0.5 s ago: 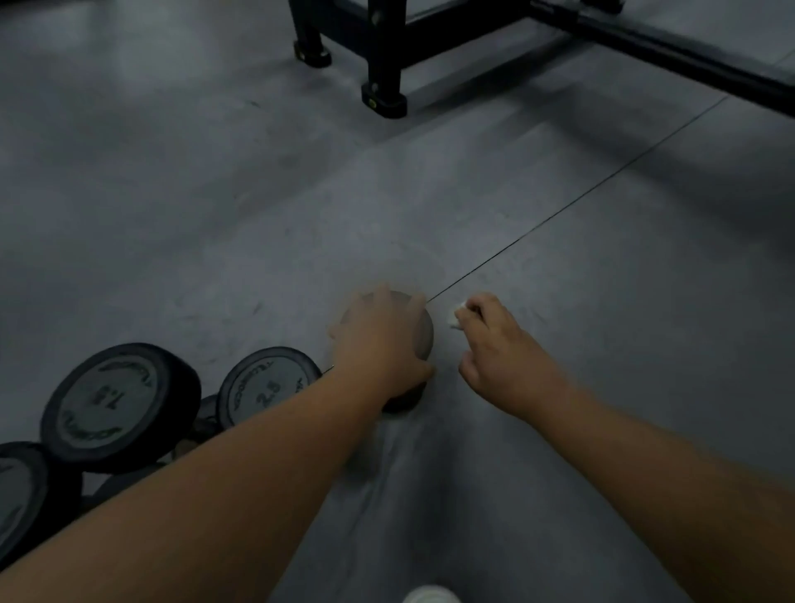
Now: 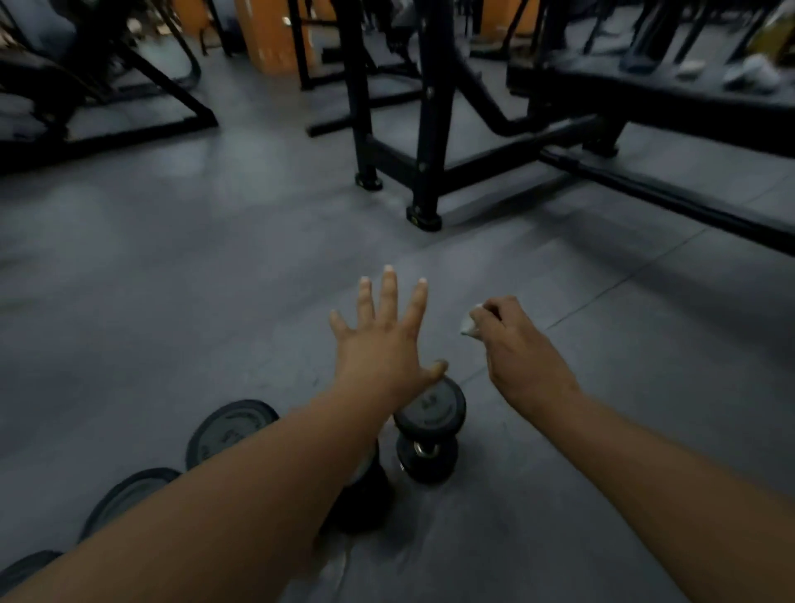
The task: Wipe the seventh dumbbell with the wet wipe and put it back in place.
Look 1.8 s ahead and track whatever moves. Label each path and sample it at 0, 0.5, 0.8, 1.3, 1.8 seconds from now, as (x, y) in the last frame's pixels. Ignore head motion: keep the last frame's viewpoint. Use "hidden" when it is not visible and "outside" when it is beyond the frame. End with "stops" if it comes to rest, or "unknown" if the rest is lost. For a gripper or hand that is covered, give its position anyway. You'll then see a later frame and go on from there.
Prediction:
crumpled white wet wipe: (472, 323) hidden hidden hidden outside

